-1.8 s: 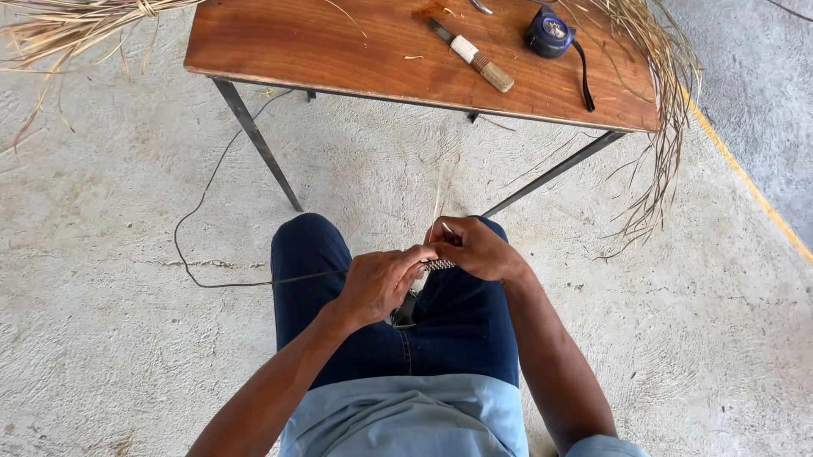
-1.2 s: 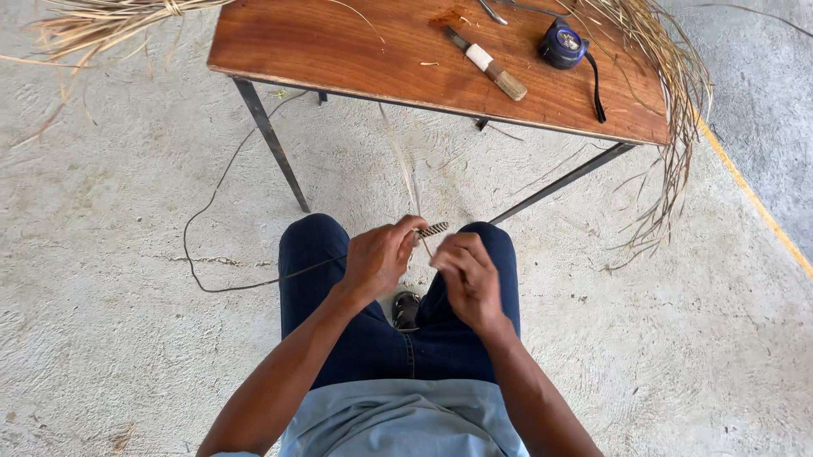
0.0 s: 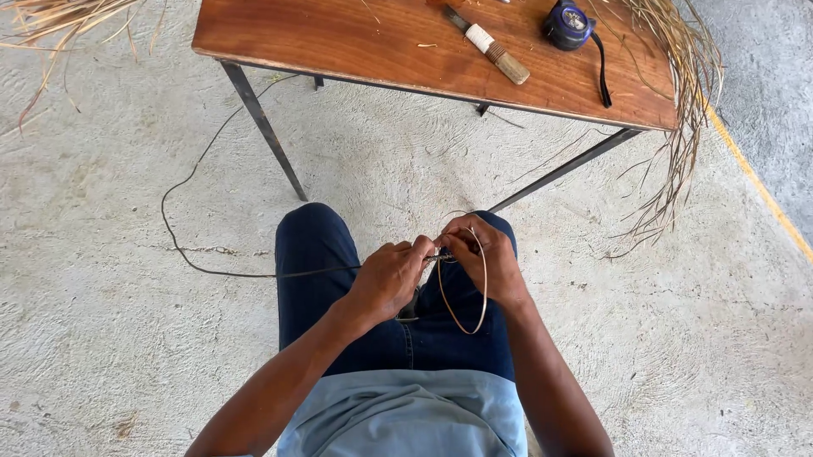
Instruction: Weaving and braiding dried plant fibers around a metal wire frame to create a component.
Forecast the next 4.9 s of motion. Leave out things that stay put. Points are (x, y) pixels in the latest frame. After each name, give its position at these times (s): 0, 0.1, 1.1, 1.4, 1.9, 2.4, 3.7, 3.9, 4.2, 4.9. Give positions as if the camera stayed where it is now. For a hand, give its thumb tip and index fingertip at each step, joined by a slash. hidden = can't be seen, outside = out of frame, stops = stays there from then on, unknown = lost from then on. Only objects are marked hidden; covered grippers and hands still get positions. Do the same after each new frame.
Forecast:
dark wire with woven fiber end: (437, 258) (438, 259) (440, 259) (441, 261) (440, 262) (440, 239) (424, 217) (428, 222) (443, 222) (444, 231)
thin dried fiber strand: (473, 331) (470, 341) (459, 335) (452, 320) (439, 320) (451, 277) (456, 243) (479, 250) (371, 250) (333, 281)
blue-handled awl: (474, 236) (471, 240) (464, 241) (461, 243) (460, 239) hidden hidden hidden (473, 286) (461, 285)
left hand: (425, 261)/(428, 249) (426, 262)/(431, 251) (426, 265)/(430, 254) (429, 267)/(431, 256) (432, 265)/(433, 257) (431, 245)/(429, 239) (406, 222)/(421, 211) (408, 229)/(416, 204) (421, 225)/(424, 217) (421, 245)/(424, 249)
right hand: (448, 240)/(448, 233) (446, 243)/(446, 235) (441, 249)/(440, 241) (443, 250)/(442, 248) (441, 249)/(441, 248) (451, 245)/(454, 232) (501, 255)/(500, 250) (506, 244)/(507, 238) (488, 218)/(469, 217) (479, 225)/(460, 216)

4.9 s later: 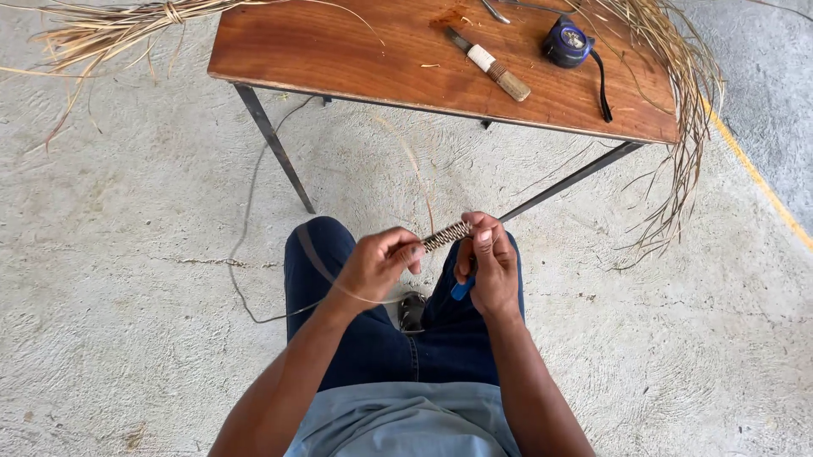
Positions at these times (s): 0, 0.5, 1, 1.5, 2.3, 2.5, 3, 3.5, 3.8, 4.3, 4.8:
dark wire with woven fiber end: (445, 236) (448, 237) (450, 247) (444, 227) (449, 234) (443, 218) (442, 237) (448, 244) (441, 239) (443, 246) (439, 253)
thin dried fiber strand: (337, 284) (342, 271) (354, 254) (439, 267) (444, 250) (440, 244) (432, 323) (473, 261) (393, 336) (361, 321) (366, 323)
blue-handled awl: (461, 289) (440, 304) (438, 304) hidden hidden hidden hidden hidden hidden hidden hidden
left hand: (422, 250)/(425, 254) (422, 249)/(427, 255) (425, 255)/(428, 262) (424, 241)/(417, 235) (433, 241)/(424, 242) (429, 224)/(418, 225) (430, 246)/(431, 239) (433, 254)/(438, 237) (430, 251)/(430, 238) (432, 254)/(429, 245) (428, 257)/(421, 252)
right hand: (479, 231)/(461, 222) (442, 247)/(438, 258) (448, 251)/(429, 237) (456, 256)/(462, 250) (447, 261)/(446, 257) (459, 272)/(450, 270) (466, 245)/(453, 232) (465, 233)/(465, 224) (454, 238)/(446, 224) (462, 251)/(467, 232) (452, 263)/(460, 244)

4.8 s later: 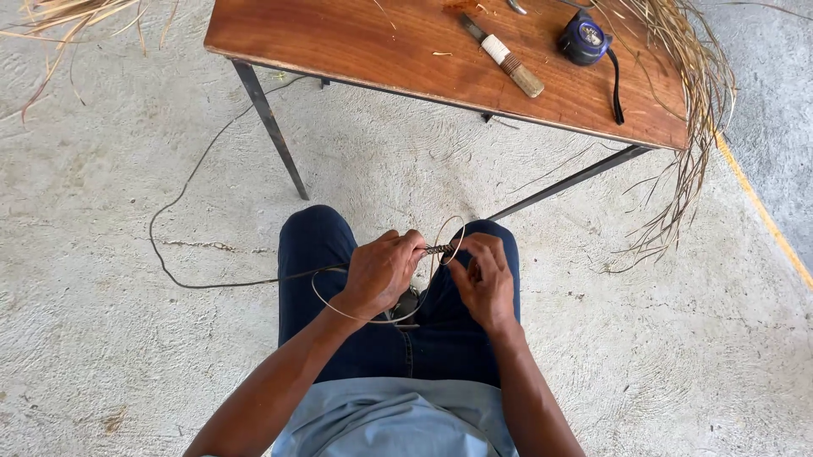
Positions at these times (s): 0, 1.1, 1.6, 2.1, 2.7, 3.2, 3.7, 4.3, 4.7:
dark wire with woven fiber end: (438, 249) (447, 251) (417, 221) (406, 228) (448, 249) (446, 258) (443, 261) (453, 251) (448, 245)
thin dried fiber strand: (362, 320) (381, 271) (470, 238) (487, 251) (433, 337) (434, 353) (450, 353) (457, 341) (440, 348)
blue-handled awl: hidden hidden (502, 282) (808, 369) hidden hidden hidden hidden hidden
left hand: (427, 253)/(419, 248) (431, 253)/(444, 239) (407, 219)/(412, 214) (389, 226)/(385, 232) (431, 260)/(423, 254) (434, 265)/(426, 260) (438, 270)/(432, 260) (449, 264)/(438, 250) (435, 254)/(399, 257)
right hand: (451, 259)/(459, 241) (453, 234)/(450, 224) (507, 242)/(507, 241) outside/(789, 335) (466, 241)/(463, 232) (461, 245)/(457, 237) (459, 254)/(455, 249) (465, 257)/(466, 246) (469, 253)/(474, 243)

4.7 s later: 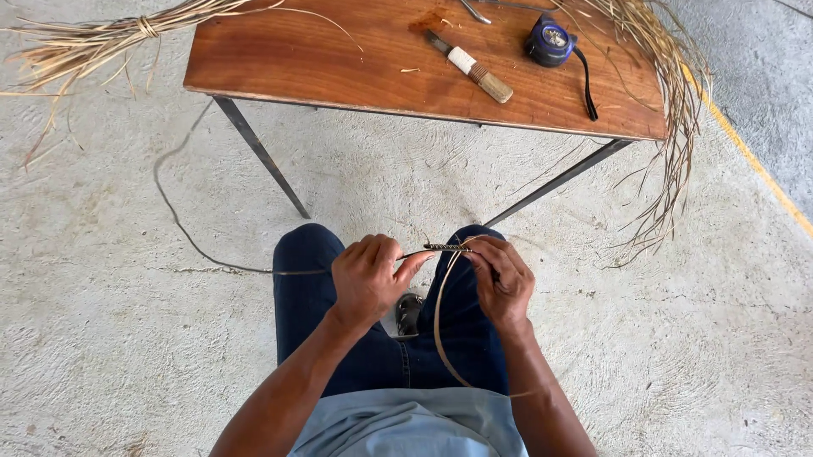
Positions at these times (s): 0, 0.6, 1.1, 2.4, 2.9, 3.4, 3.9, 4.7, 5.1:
dark wire with woven fiber end: (443, 248) (443, 245) (449, 250) (445, 255) (459, 231) (437, 211) (451, 251) (450, 261) (448, 260)
thin dried fiber strand: (441, 349) (472, 343) (463, 342) (455, 233) (462, 196) (473, 257) (457, 308) (464, 331) (471, 347)
blue-handled awl: hidden hidden hidden hidden hidden (595, 348) hidden hidden (480, 250)
left hand: (431, 257)/(395, 262) (430, 250)/(426, 236) (442, 253)/(437, 250) (437, 256)/(434, 253) (439, 232)/(432, 231) (422, 211)/(413, 212) (445, 254)/(438, 249) (441, 263)/(434, 260) (440, 263)/(433, 261)
right hand: (466, 254)/(469, 244) (455, 249)/(456, 240) (457, 256)/(458, 245) (458, 247)/(458, 245) (444, 255)/(452, 243) (529, 296)/(521, 300) (458, 232)/(455, 221) (463, 243)/(460, 242) (456, 248)/(451, 245)

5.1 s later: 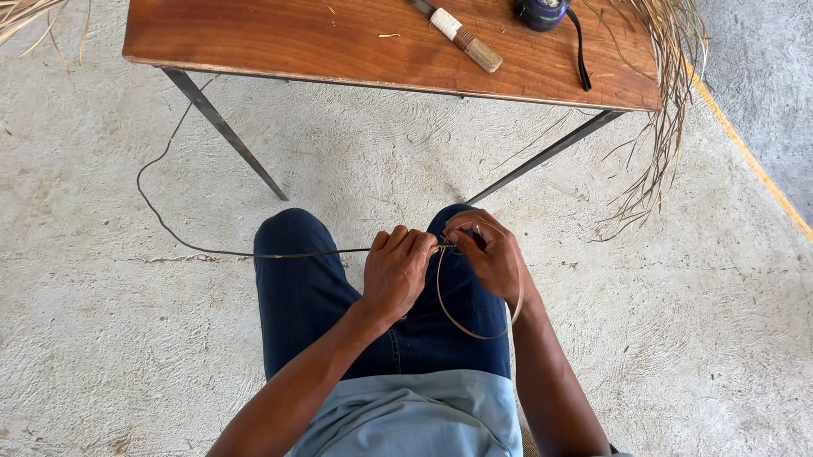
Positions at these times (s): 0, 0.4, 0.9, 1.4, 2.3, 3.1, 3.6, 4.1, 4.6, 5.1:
dark wire with woven fiber end: (446, 245) (446, 240) (446, 232) (450, 237) (450, 237) (447, 254) (436, 233) (440, 232) (429, 233) (427, 232)
thin dried fiber strand: (473, 334) (467, 294) (507, 200) (486, 258) (505, 226) (457, 167) (420, 177) (462, 351) (454, 273) (450, 298)
blue-handled awl: (479, 234) (475, 227) (471, 220) (466, 214) hidden (468, 229) (463, 224) (459, 219) (454, 215) (453, 213)
left hand: (438, 248)/(431, 247) (434, 244)/(434, 235) (435, 240)/(435, 233) (430, 242)/(440, 231) (428, 242)/(441, 231) (437, 258)/(449, 244) (426, 238)/(439, 223) (419, 245)/(432, 233) (415, 237)/(420, 221) (410, 240)/(418, 222)
right hand: (454, 232)/(449, 229) (465, 244)/(469, 234) (452, 236)/(457, 233) (449, 220)/(447, 221) (477, 235)/(481, 229) (448, 233)/(444, 230) (442, 238)/(441, 230) (506, 230)/(499, 220) (428, 215)/(430, 209) (429, 217)/(428, 215)

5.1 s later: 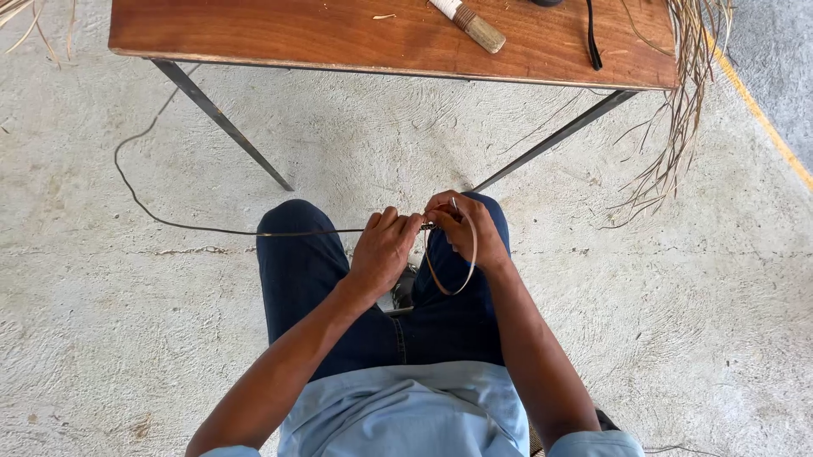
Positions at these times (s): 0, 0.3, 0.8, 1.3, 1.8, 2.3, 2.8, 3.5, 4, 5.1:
dark wire with woven fiber end: (428, 226) (427, 227) (425, 228) (426, 226) (437, 223) (430, 224) (432, 222) (443, 231) (439, 210) (425, 236)
thin dried fiber strand: (451, 293) (442, 280) (443, 284) (425, 209) (467, 212) (460, 202) (488, 212) (428, 200) (415, 165) (447, 325)
blue-handled awl: (455, 207) (453, 208) (450, 210) (449, 211) hidden hidden hidden hidden hidden (457, 268)
left hand: (411, 235)/(419, 216) (413, 235)/(412, 225) (412, 235)/(409, 229) (412, 230)/(414, 223) (414, 226)/(413, 223) (423, 226)/(419, 225) (424, 224)/(420, 225) (422, 236)/(435, 222) (409, 216)/(423, 205) (415, 241)/(415, 229)
right hand: (429, 211)/(429, 209) (431, 213)/(430, 214) (428, 216)/(427, 216) (427, 220)/(426, 209) (440, 247)/(439, 241) (438, 234)/(437, 224) (448, 228)/(448, 224) (437, 189)/(434, 186) (448, 234)/(444, 234) (436, 217)/(434, 216)

